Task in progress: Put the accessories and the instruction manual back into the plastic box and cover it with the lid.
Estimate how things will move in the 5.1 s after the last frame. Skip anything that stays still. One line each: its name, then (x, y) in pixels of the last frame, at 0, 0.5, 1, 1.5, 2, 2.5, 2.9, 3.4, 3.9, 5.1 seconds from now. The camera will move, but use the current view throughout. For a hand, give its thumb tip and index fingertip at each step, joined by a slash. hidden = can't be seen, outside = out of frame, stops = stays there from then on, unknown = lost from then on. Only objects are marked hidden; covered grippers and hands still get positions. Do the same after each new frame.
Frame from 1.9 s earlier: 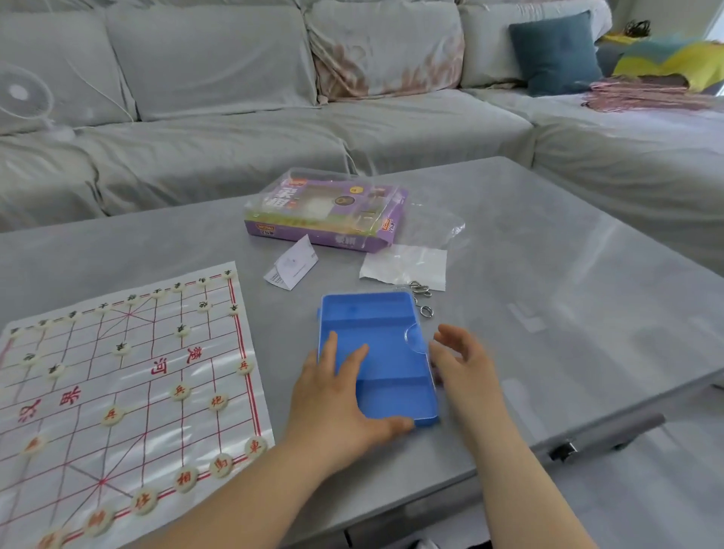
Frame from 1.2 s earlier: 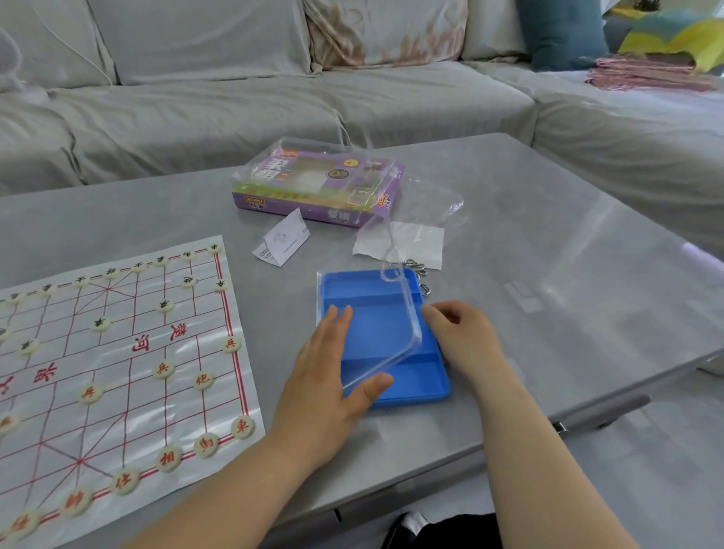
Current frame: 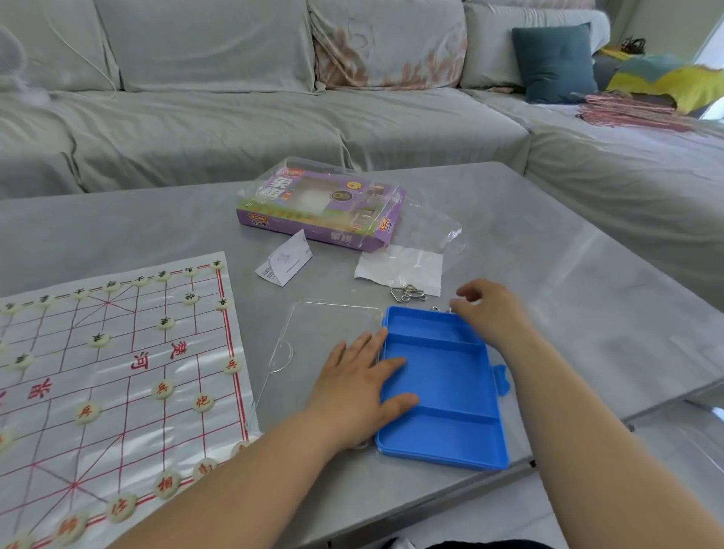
folded white instruction manual: (286, 259) (286, 259) (286, 259) (286, 259) (288, 254) (380, 293) (442, 374) (455, 379) stops
metal puzzle piece with two loops: (442, 309) (447, 302) (452, 296) (433, 335) stops
triangular metal puzzle ring: (402, 293) (402, 293) (402, 293) (400, 296) (398, 299) (447, 318) (456, 340) stops
small twisted metal puzzle piece: (415, 294) (415, 294) (415, 294) (415, 294) (415, 294) (415, 294) (415, 294) (417, 300) (442, 338) hidden
left hand: (416, 386)/(407, 341) (424, 394)/(411, 346) (424, 394)/(411, 334) (367, 335)/(355, 309) (284, 267)/(261, 244) (356, 295)/(362, 293) (428, 357)/(433, 319) (387, 333)/(367, 287) (327, 337)/(301, 305) (507, 377)/(497, 309)
right hand: (451, 297)/(455, 290) (426, 305)/(432, 307) (447, 296)/(442, 287) (404, 291)/(391, 276) (394, 289)/(393, 284) (448, 304)/(436, 304) (449, 295)/(436, 289) (428, 297)/(429, 298) (442, 333)/(435, 336) (481, 378)/(498, 349)

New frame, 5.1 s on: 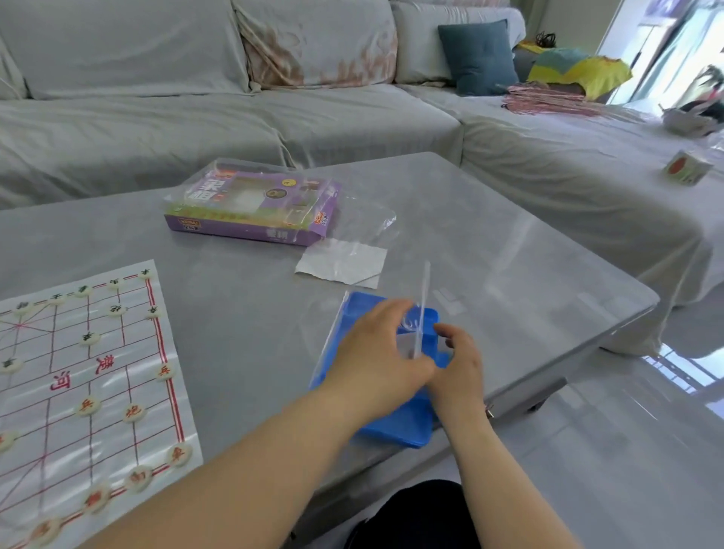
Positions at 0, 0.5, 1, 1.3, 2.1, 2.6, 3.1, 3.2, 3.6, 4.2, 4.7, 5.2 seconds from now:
blue plastic box with clear hinged lid: (385, 368) (368, 359) (370, 361) (359, 355) (316, 336) (313, 329) (313, 327) (309, 326) (311, 323) (393, 316) (403, 319) (461, 313)
folded white instruction manual: (409, 345) (409, 345) (373, 354) (362, 348) (323, 330) (321, 322) (321, 321) (316, 319) (316, 318) (396, 299) (403, 298) (465, 302)
metal puzzle piece with two loops: (372, 318) (372, 318) (372, 314) (356, 309) (323, 287) (319, 282) (320, 280) (313, 280) (315, 277) (397, 273) (405, 272) (469, 267)
triangular metal puzzle ring: (411, 324) (411, 324) (391, 320) (376, 312) (357, 286) (353, 279) (353, 277) (343, 276) (346, 272) (427, 279) (435, 280) (488, 275)
clear plastic packaging tray: (253, 192) (253, 192) (253, 192) (253, 192) (253, 192) (253, 192) (253, 192) (253, 192) (253, 192) (253, 192) (256, 192) (285, 257)
left hand: (425, 342)/(414, 283) (417, 364)/(403, 318) (382, 368)/(337, 303) (350, 354)/(320, 307) (285, 313)/(279, 294) (282, 312)/(283, 298) (282, 311)/(282, 295) (277, 312)/(279, 300) (280, 304)/(276, 292) (303, 239)/(289, 208) (303, 233)/(297, 210) (298, 308)/(308, 283)
right hand: (413, 350)/(427, 322) (440, 350)/(436, 341) (423, 355)/(424, 341) (401, 339)/(409, 329) (350, 313)/(323, 310) (358, 295)/(333, 305) (350, 298)/(328, 306) (345, 303)/(325, 307) (341, 306)/(326, 306) (422, 293)/(416, 282) (431, 293)/(421, 282) (495, 299)/(476, 293)

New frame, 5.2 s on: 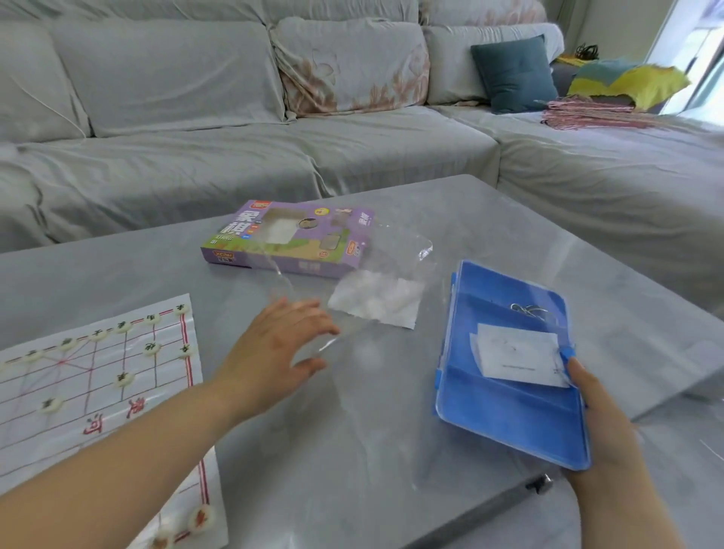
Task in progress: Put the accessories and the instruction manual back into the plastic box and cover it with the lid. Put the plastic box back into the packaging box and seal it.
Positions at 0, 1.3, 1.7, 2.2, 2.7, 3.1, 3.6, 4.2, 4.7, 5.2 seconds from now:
blue plastic box with clear hinged lid: (511, 360) (379, 379) (383, 384) (383, 386) (336, 330) (344, 308) (436, 298) (469, 290) (461, 328) (434, 404)
folded white instruction manual: (519, 354) (379, 369) (387, 378) (390, 382) (339, 320) (351, 295) (436, 286) (469, 278) (464, 312) (439, 390)
metal puzzle piece with two loops: (519, 308) (361, 331) (366, 342) (367, 341) (316, 291) (292, 292) (376, 281) (413, 271) (376, 299) (342, 371)
triangular metal puzzle ring: (540, 314) (377, 326) (395, 336) (396, 335) (331, 281) (316, 270) (396, 270) (433, 263) (404, 279) (372, 345)
small twisted metal puzzle piece: hidden (342, 372) (351, 375) (352, 374) (327, 342) (307, 317) (399, 299) (432, 289) (411, 325) (379, 400)
clear plastic packaging tray: (317, 297) (390, 437) (390, 427) (385, 424) (352, 364) (371, 334) (458, 319) (488, 306) (488, 357) (465, 447)
purple cardboard packaging box: (290, 237) (290, 237) (290, 237) (290, 237) (290, 237) (290, 237) (291, 238) (287, 235) (305, 228) (304, 323)
left hand: (329, 358)/(340, 329) (344, 375)/(326, 346) (351, 381)/(327, 340) (353, 385)/(306, 339) (286, 335)/(271, 335) (318, 323)/(295, 313) (325, 268)/(321, 255) (346, 252)/(336, 229) (267, 236)/(282, 211) (261, 367)/(268, 340)
right hand: (556, 352)/(532, 344) (425, 345)/(415, 326) (413, 356)/(413, 324) (426, 366)/(455, 340) (477, 334)/(475, 325) (399, 340)/(395, 325) (489, 320)/(480, 320) (529, 336)/(503, 318) (558, 386)/(537, 362) unknown

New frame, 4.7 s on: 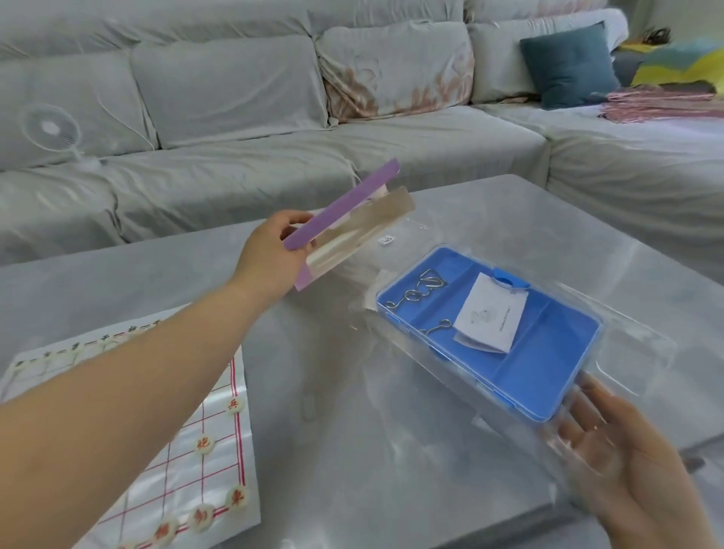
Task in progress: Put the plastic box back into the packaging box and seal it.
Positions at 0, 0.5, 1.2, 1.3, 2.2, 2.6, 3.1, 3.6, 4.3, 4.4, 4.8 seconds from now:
blue plastic box with clear hinged lid: (489, 329) (456, 405) outside (384, 546) (410, 415) (414, 408) (409, 397) (383, 342) (359, 335) (356, 334) (342, 321)
folded white instruction manual: (491, 314) (461, 390) (401, 543) (393, 534) (416, 404) (416, 396) (407, 384) (382, 336) (350, 315) (346, 314) hidden
metal puzzle piece with two loops: (404, 299) (367, 367) (289, 510) (287, 508) (343, 380) (348, 371) (349, 357) hidden hidden hidden hidden
triangular metal puzzle ring: (432, 280) (397, 343) (327, 469) (323, 469) (373, 362) (379, 352) (380, 343) hidden hidden hidden hidden
small twisted metal puzzle piece: (439, 326) (403, 397) (329, 544) (324, 537) (367, 406) (368, 395) (363, 382) hidden hidden hidden hidden
clear plastic packaging tray: (515, 360) (484, 433) outside outside (440, 442) (444, 434) (435, 422) (402, 384) (386, 377) (381, 384) (364, 357)
purple cardboard packaging box: (339, 230) (330, 328) (312, 315) (310, 313) (314, 298) (321, 297) (320, 292) (352, 306) (357, 321) stops
left hand: (302, 237)/(316, 213) (292, 360)/(300, 335) (282, 343)/(287, 321) (282, 340)/(289, 320) (298, 347)/(286, 315) (296, 370)/(305, 326) (294, 334)/(303, 345) (311, 341)/(323, 354) (305, 350)/(317, 361) (301, 351)/(315, 354) (281, 336)/(298, 345)

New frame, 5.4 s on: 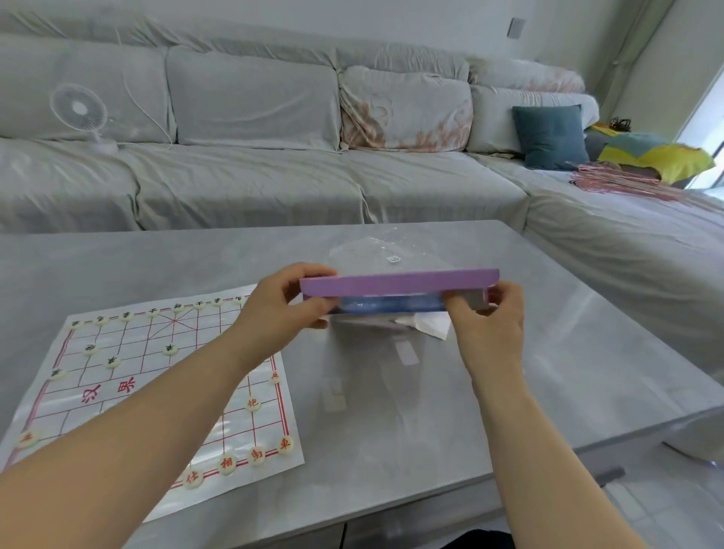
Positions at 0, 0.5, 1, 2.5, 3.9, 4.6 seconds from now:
blue plastic box with clear hinged lid: (390, 303) hidden hidden hidden (387, 325) (268, 243)
folded white instruction manual: hidden hidden hidden hidden (384, 325) (267, 241)
purple cardboard packaging box: (398, 292) (391, 258) (385, 242) (386, 244) (391, 354) (262, 270)
left hand: (337, 290)/(340, 267) (353, 203)/(349, 186) (364, 183)/(349, 178) (349, 177)/(363, 165) (338, 360)/(347, 362) (220, 306)/(230, 302)
right hand: (446, 282)/(476, 278) (441, 215)/(466, 202) (459, 183)/(448, 193) (446, 195)/(438, 186) (452, 365)/(436, 350) (339, 293)/(337, 274)

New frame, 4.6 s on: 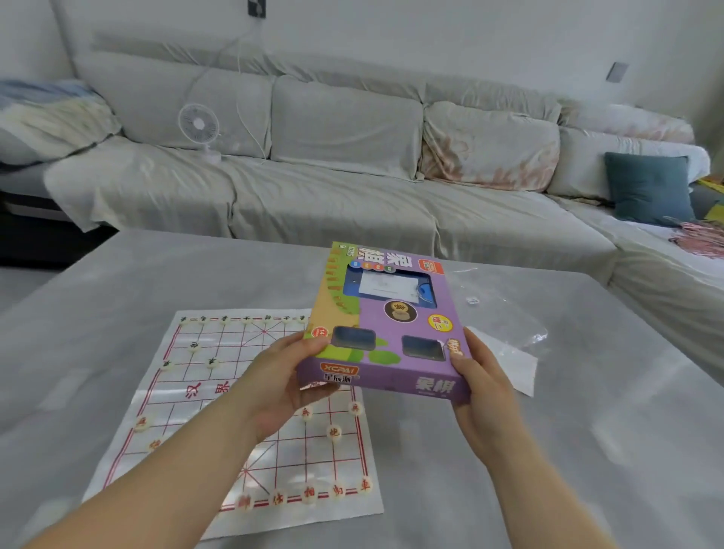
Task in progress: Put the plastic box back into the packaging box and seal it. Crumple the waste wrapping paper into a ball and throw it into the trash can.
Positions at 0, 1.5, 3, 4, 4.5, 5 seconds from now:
blue plastic box with clear hinged lid: (389, 288) (136, 248) (143, 248) stops
folded white instruction manual: (388, 285) (141, 249) (147, 248) stops
purple cardboard packaging box: (387, 317) (123, 267) stops
left hand: (330, 339)/(337, 335) (33, 277)/(30, 276) (139, 338)/(149, 327) (133, 361)/(145, 347) (135, 362)/(146, 349) (144, 357)/(157, 347)
right hand: (444, 344)/(440, 323) (141, 279)/(153, 272) (304, 299)/(302, 296) (338, 314)/(339, 322) (337, 315)/(335, 310) (392, 326)/(385, 318)

